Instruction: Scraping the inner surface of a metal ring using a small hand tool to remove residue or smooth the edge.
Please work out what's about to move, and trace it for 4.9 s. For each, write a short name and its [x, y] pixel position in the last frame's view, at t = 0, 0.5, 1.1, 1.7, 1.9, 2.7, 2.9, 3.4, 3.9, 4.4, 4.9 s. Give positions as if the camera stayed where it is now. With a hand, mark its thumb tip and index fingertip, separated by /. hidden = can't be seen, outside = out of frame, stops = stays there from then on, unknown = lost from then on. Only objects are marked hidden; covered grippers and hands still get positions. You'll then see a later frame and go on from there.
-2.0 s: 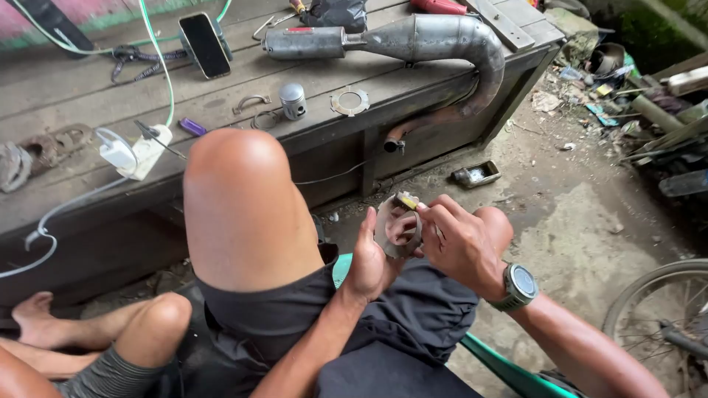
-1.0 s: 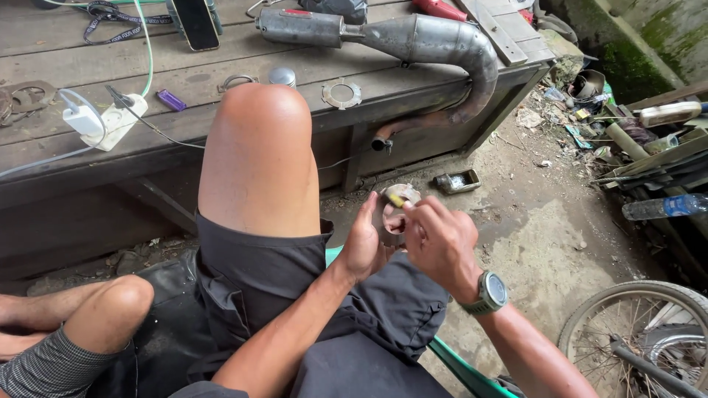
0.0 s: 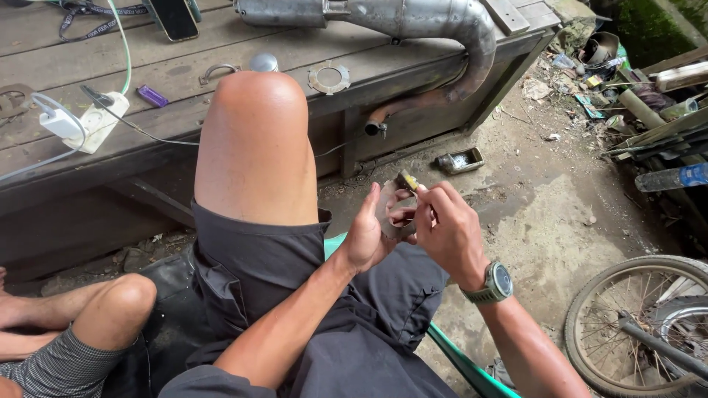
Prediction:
flat toothed metal ring: [399, 210] [398, 208] [393, 206] [391, 205] [389, 203] [390, 204] [387, 200] [389, 204] [388, 203] [389, 203] [393, 207]
small yellow-handled brush: [413, 184] [400, 196] [399, 191] [395, 192] [410, 184] [406, 183] [411, 184] [407, 181] [407, 182] [406, 184] [402, 185]
left hand: [377, 185]/[407, 195] [374, 187]/[400, 195] [368, 186]/[389, 196] [367, 185]/[395, 187] [364, 181]/[405, 183] [366, 187]/[400, 189] [359, 178]/[402, 180] [364, 185]/[401, 189] [363, 180]/[402, 186] [364, 186]/[399, 189] [371, 185]/[403, 192]
right hand: [421, 201]/[420, 206] [411, 210]/[410, 215] [407, 206]/[407, 212] [404, 207]/[403, 213] [417, 200]/[416, 203] [413, 198]/[412, 201] [420, 199]/[418, 202] [414, 194]/[411, 198] [416, 198]/[414, 202] [414, 198]/[411, 199] [411, 201]/[406, 201]

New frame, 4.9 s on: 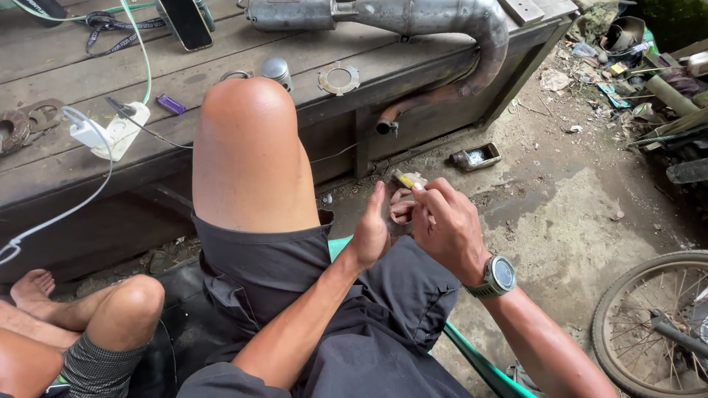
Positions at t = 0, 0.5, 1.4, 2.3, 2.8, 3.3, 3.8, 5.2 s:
small yellow-handled brush: [409, 182] [412, 184] [407, 190] [426, 186] [420, 187] [404, 193] [412, 185] [397, 195]
left hand: [381, 183]/[413, 189] [372, 179]/[410, 180] [377, 185]/[413, 187] [375, 177]/[421, 186] [375, 178]/[422, 192] [380, 180]/[427, 200] [372, 179]/[422, 199] [372, 180]/[418, 195]
right hand: [419, 198]/[415, 198] [422, 198]/[417, 199] [418, 200]/[416, 203] [437, 195]/[433, 194] [432, 195]/[428, 199] [416, 203]/[415, 205] [425, 198]/[424, 201] [411, 206]/[410, 209]

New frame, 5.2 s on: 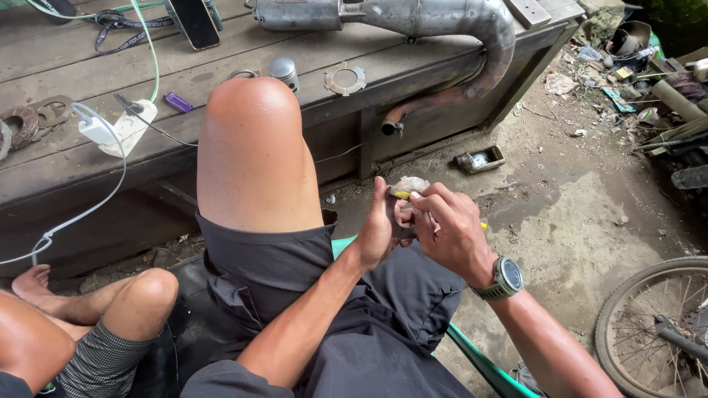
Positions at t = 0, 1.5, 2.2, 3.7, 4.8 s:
small yellow-handled brush: [404, 195] [400, 190] [401, 188] [407, 180] [390, 199]
left hand: [379, 179]/[424, 195] [365, 178]/[412, 189] [362, 178]/[409, 187] [361, 176]/[417, 187] [361, 171]/[416, 181]
right hand: [417, 205]/[416, 208] [412, 207]/[413, 211] [410, 205]/[411, 207] [417, 198]/[417, 207] [399, 212]/[398, 216]

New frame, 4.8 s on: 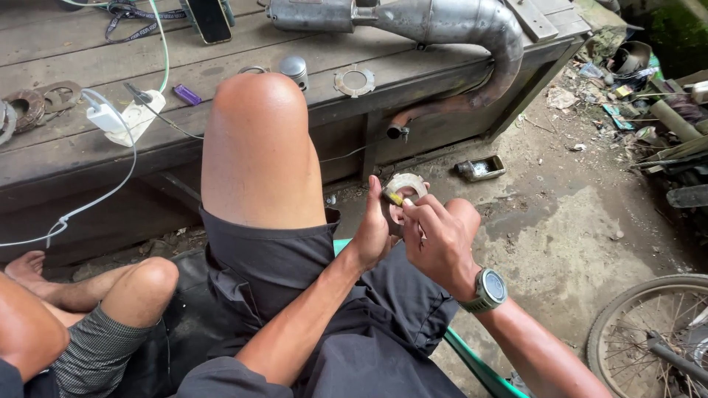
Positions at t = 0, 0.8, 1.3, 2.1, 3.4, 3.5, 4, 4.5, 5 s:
small yellow-handled brush: [398, 200] [415, 186] [415, 184] [400, 200] [418, 185] [410, 193] [420, 183] [475, 183] [459, 196]
left hand: [371, 171]/[424, 184] [375, 178]/[427, 189] [371, 177]/[422, 189] [373, 178]/[427, 194] [379, 180]/[423, 189] [383, 183]/[423, 192] [378, 184]/[421, 197] [370, 175]/[429, 178] [363, 177]/[425, 175]
right hand: [407, 214]/[406, 218] [425, 202]/[425, 210] [423, 202]/[424, 208] [407, 216]/[408, 220] [427, 199]/[425, 202] [418, 209]/[419, 213] [426, 200]/[425, 203] [479, 191]/[477, 195] [455, 198]/[457, 193]

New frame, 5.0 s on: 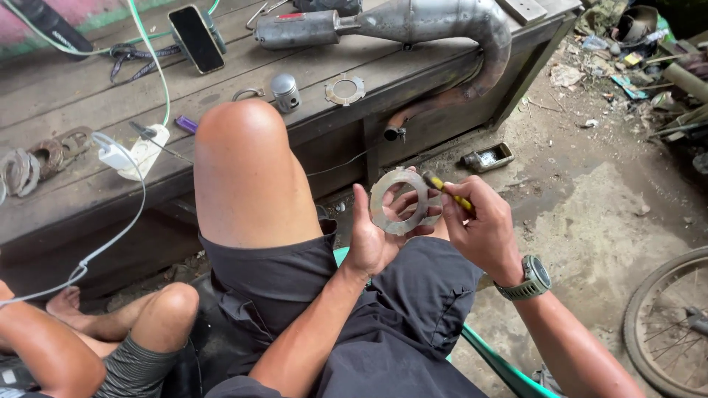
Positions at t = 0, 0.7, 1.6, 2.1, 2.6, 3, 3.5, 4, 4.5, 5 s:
flat toothed metal ring: [399, 202] [404, 209] [400, 195] [432, 192] [435, 193] [421, 200] [419, 207] [417, 208] [420, 214] [414, 209]
small yellow-handled brush: [449, 192] [406, 206] [398, 189] [511, 162] [520, 170] [468, 192] [439, 185] [436, 186] [430, 189] [437, 187]
left hand: [353, 185]/[413, 176] [371, 187]/[415, 176] [375, 176]/[410, 162] [392, 168]/[435, 150] [395, 173]/[442, 154] [387, 185]/[428, 173] [394, 183]/[432, 178] [391, 184]/[430, 180] [403, 195]/[436, 194] [389, 181]/[429, 179]
right hand: [446, 195]/[447, 190] [416, 217]/[417, 219] [407, 206]/[413, 210] [514, 179]/[514, 179] [519, 184]/[522, 178] [465, 198]/[468, 192] [448, 199]/[452, 201] [445, 199]/[451, 203] [437, 197]/[440, 203] [445, 194]/[446, 199]

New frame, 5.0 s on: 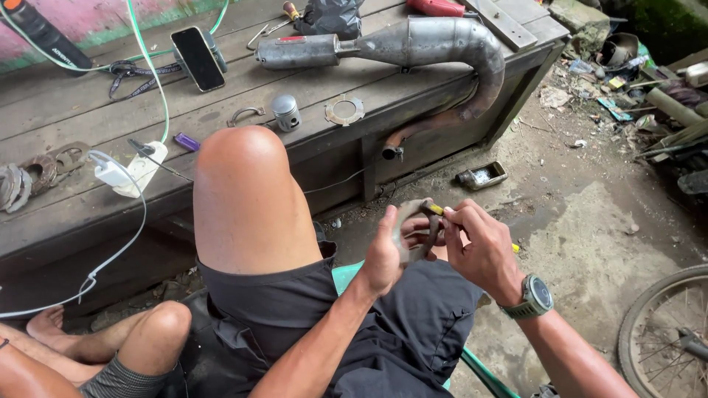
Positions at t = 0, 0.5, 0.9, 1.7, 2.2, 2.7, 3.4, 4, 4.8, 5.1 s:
small yellow-handled brush: [439, 210] [479, 198] [429, 212] [437, 209] [428, 216] [441, 212] [428, 220] [423, 219] [425, 214] [429, 206]
left hand: [391, 204]/[431, 201] [386, 203]/[437, 201] [400, 210]/[437, 212] [395, 203]/[431, 204] [401, 206]/[432, 206] [400, 208]/[436, 207] [396, 204]/[437, 208] [401, 206]/[439, 213] [398, 205]/[435, 209] [397, 205]/[436, 207]
right hand: [447, 217]/[449, 223] [484, 213]/[482, 217] [434, 223]/[431, 224] [444, 213]/[443, 215] [433, 221]/[433, 224] [448, 218]/[447, 220] [437, 225]/[438, 228] [431, 226]/[434, 231] [434, 224]/[436, 229] [438, 216]/[440, 220]

